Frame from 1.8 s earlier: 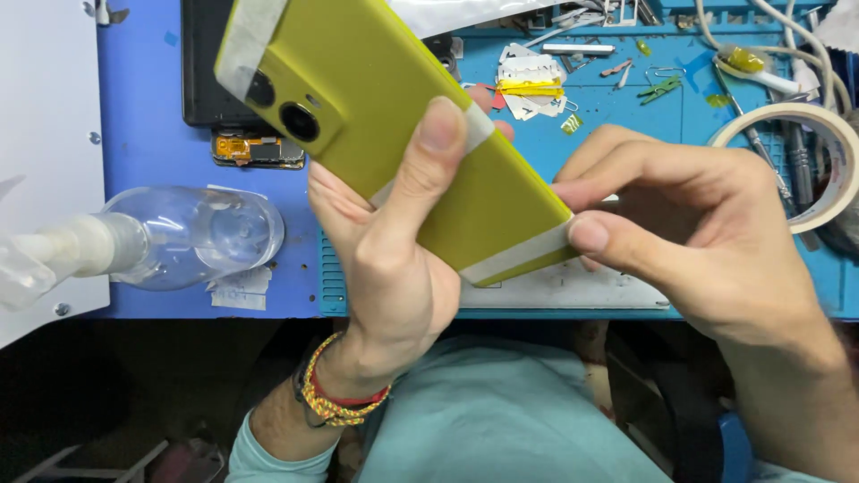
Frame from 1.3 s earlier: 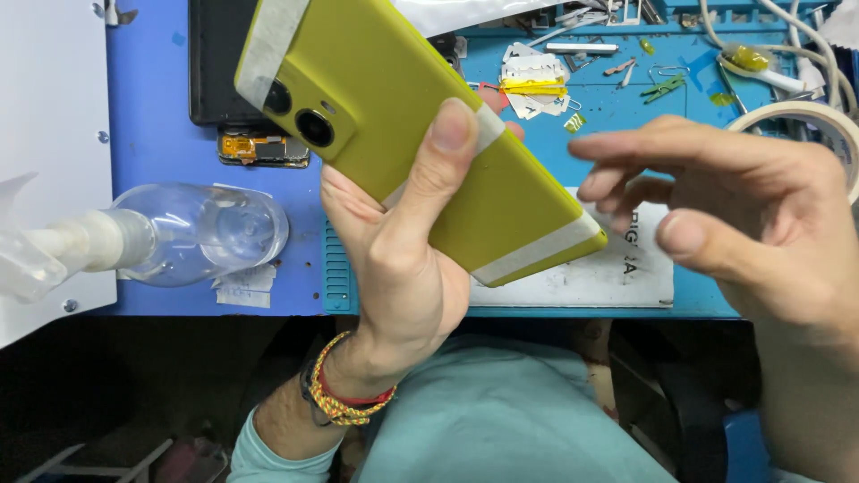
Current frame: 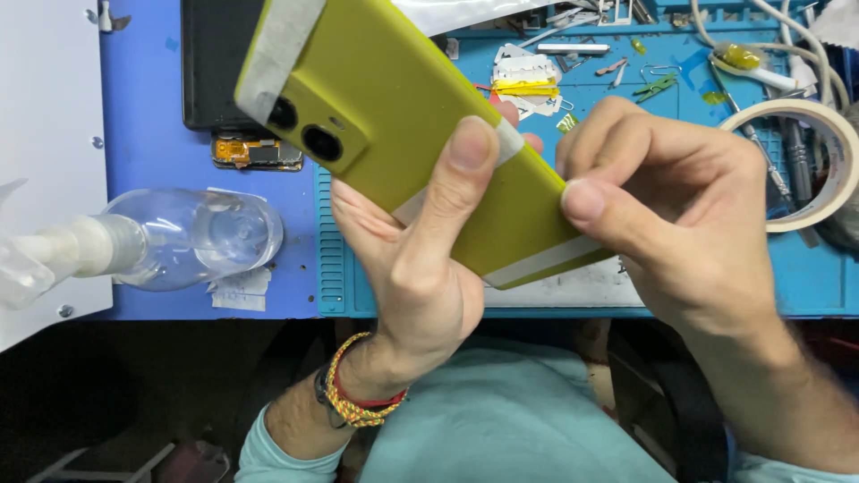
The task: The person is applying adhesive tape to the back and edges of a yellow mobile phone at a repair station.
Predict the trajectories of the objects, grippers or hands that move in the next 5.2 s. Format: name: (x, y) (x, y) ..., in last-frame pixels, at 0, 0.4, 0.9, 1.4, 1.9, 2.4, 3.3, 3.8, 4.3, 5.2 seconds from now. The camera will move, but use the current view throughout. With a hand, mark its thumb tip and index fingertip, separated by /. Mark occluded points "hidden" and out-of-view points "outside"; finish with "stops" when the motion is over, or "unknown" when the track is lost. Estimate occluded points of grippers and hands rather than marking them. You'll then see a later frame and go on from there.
yellow-green phone with tape strips: (421, 127) (396, 123) (417, 133) (436, 140) (432, 137) (435, 152) (460, 144) (475, 153) (461, 159) (438, 145)
left hand: (475, 156)/(468, 111) (448, 150)/(429, 108) (482, 166)/(471, 124) (496, 170)/(467, 123) (479, 156)/(476, 134) (458, 163)/(458, 130) (471, 166)/(480, 101) (476, 173)/(480, 108) (461, 175)/(482, 115) (456, 149)/(439, 87)
right hand: (565, 201)/(587, 219) (578, 242)/(563, 211) (562, 203)/(600, 220) (574, 203)/(611, 237) (577, 226)/(579, 221) (639, 73)/(610, 137) (561, 223)/(599, 192) (624, 200)/(625, 202) (790, 104)/(723, 109) (599, 228)/(672, 116)

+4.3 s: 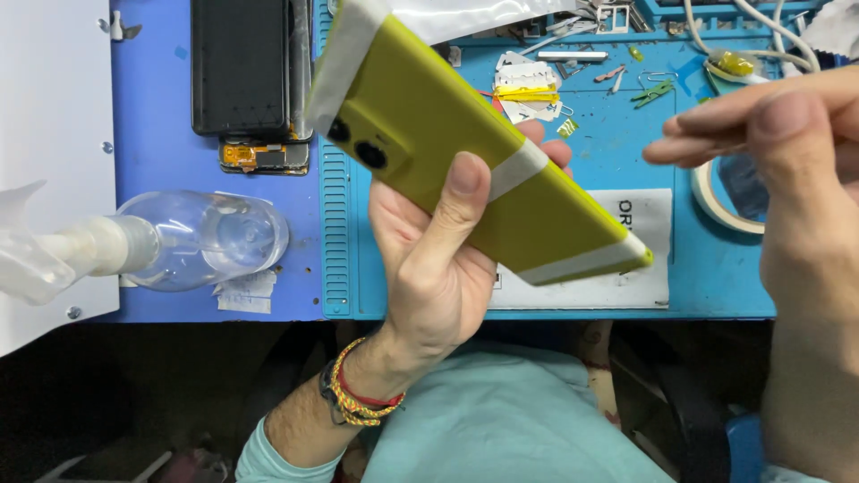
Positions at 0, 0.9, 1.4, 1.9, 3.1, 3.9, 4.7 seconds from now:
yellow-green phone with tape strips: (470, 158) (448, 145) (455, 146) (480, 190) (543, 254) (500, 233) (538, 272)
left hand: (471, 173)/(490, 116) (466, 148)/(448, 89) (478, 158)/(465, 110) (418, 154)/(399, 105) (555, 206)/(518, 179) (468, 157)/(454, 142) (545, 224)/(516, 185)
right hand: (788, 104)/(723, 110) (604, 227)/(675, 116) (706, 109)/(706, 54) (591, 269)/(628, 252) (581, 149)/(605, 218) (566, 235)/(556, 207) (632, 156)/(614, 234)

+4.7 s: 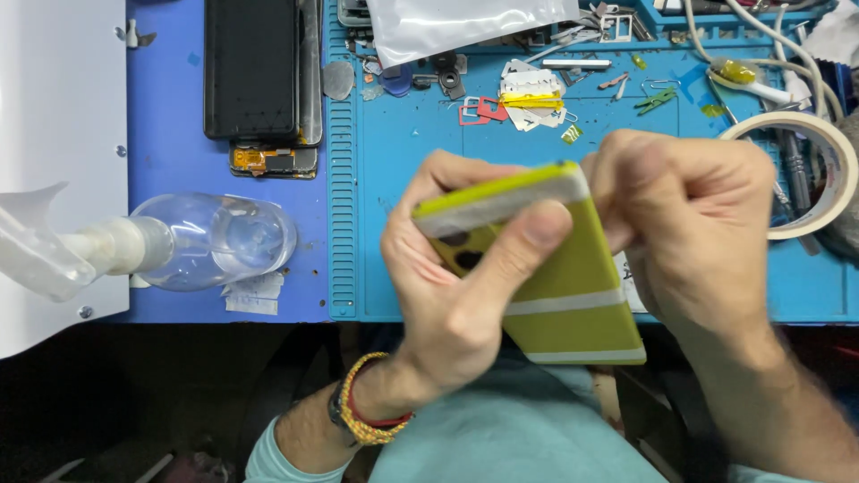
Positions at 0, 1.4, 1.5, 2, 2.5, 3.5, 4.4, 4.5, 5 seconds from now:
yellow-green phone with tape strips: (542, 275) (515, 250) (524, 259) (522, 246) (521, 254) (517, 247) (558, 281) (514, 235) (548, 264)
left hand: (550, 228)/(521, 190) (500, 185)/(477, 162) (513, 198)/(491, 174) (508, 183)/(485, 159) (520, 191)/(500, 171) (511, 181)/(494, 164) (586, 244)/(551, 203) (512, 178)/(489, 142) (559, 206)/(533, 182)
right hand: (634, 163)/(616, 239) (579, 265)/(584, 247) (576, 244)/(593, 247) (573, 230)/(591, 232) (620, 200)/(598, 212) (600, 256)/(601, 203) (549, 192)/(579, 170) (724, 147)/(672, 160) (587, 154)/(584, 206)

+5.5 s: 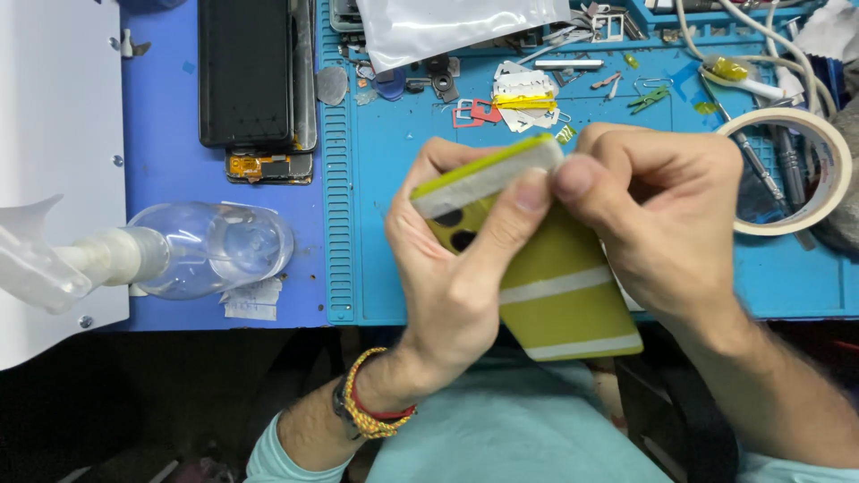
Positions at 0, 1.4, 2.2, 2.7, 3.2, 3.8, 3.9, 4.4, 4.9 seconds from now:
yellow-green phone with tape strips: (537, 258) (535, 260) (533, 264) (531, 264) (504, 245) (539, 268) (534, 266) (503, 241) (496, 242)
left hand: (534, 197)/(515, 178) (534, 203)/(508, 182) (537, 212)/(505, 190) (523, 210)/(496, 191) (481, 186)/(457, 165) (548, 223)/(512, 204) (546, 220)/(504, 202) (473, 190)/(450, 162) (482, 192)/(446, 167)
right hand: (562, 168)/(617, 234) (559, 178)/(620, 230) (564, 178)/(608, 231) (551, 159)/(591, 225) (542, 215)/(569, 223) (561, 160)/(592, 227) (558, 167)/(598, 228) (557, 212)/(562, 224) (558, 230)/(570, 235)

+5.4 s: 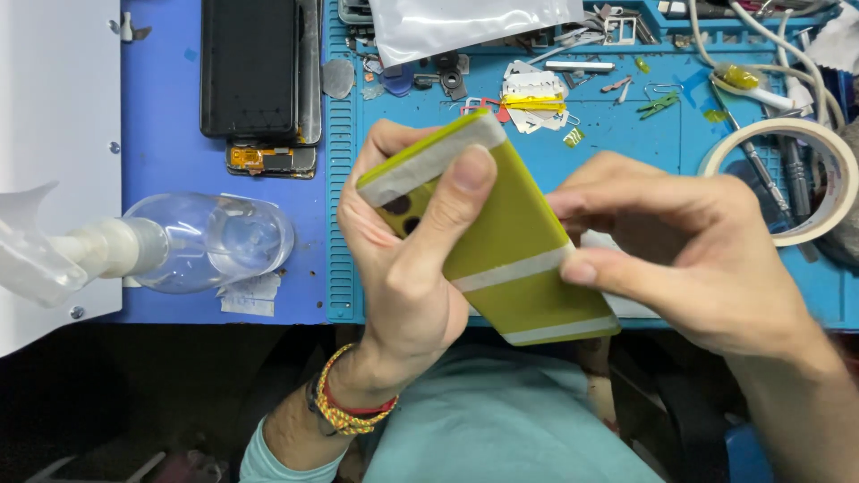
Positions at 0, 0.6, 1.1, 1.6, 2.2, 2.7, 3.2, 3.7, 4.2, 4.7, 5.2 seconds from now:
yellow-green phone with tape strips: (497, 239) (510, 241) (509, 244) (510, 244) (516, 236) (495, 230) (565, 285) (550, 274) (525, 257) (501, 247) (540, 272)
left hand: (470, 175)/(452, 160) (485, 170)/(472, 156) (491, 184)/(467, 162) (507, 182)/(484, 157) (521, 185)/(486, 167) (480, 157)/(468, 139) (591, 232)/(555, 209) (565, 215)/(537, 193) (524, 194)/(496, 176) (487, 183)/(466, 162) (541, 210)/(516, 198)
right hand: (576, 274)/(553, 215) (594, 272)/(555, 215) (561, 242)/(561, 227) (579, 257)/(571, 228) (565, 222)/(585, 229) (590, 261)/(565, 226) (628, 140)/(622, 213) (591, 176)/(629, 219) (559, 202)/(584, 209) (569, 281)/(547, 202) (562, 160)/(607, 225)

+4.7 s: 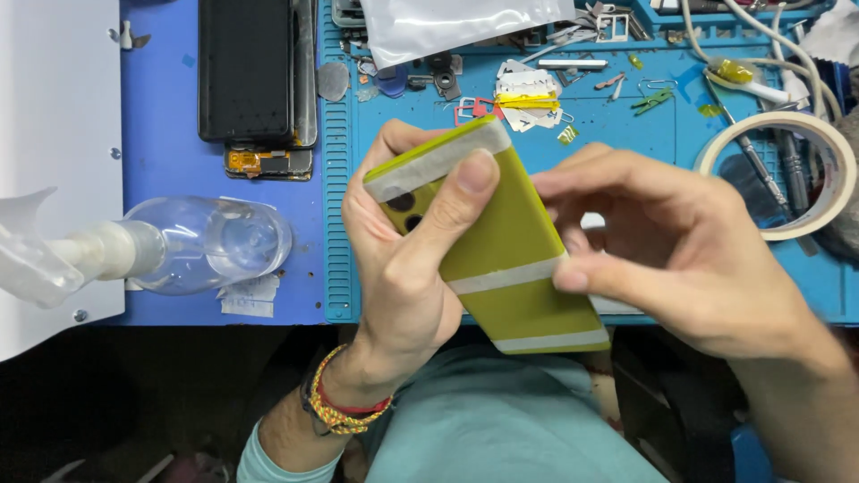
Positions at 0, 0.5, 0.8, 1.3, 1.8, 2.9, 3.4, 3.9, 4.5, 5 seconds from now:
yellow-green phone with tape strips: (494, 246) (534, 270) (503, 247) (495, 237) (507, 240) (524, 254) (527, 263) (535, 271) (510, 256) (532, 274)
left hand: (476, 182)/(456, 162) (531, 208)/(508, 196) (475, 180)/(465, 170) (443, 158)/(447, 148) (482, 178)/(464, 166) (448, 170)/(459, 164) (497, 206)/(482, 187) (518, 213)/(502, 193) (475, 199)/(457, 176) (509, 214)/(492, 185)
right hand: (564, 279)/(541, 200) (553, 158)/(600, 222) (565, 257)/(549, 206) (573, 306)/(549, 180) (503, 292)/(524, 188) (616, 252)/(592, 208) (544, 196)/(612, 245) (568, 186)/(634, 258) (583, 274)/(580, 245) (663, 263)/(610, 247)

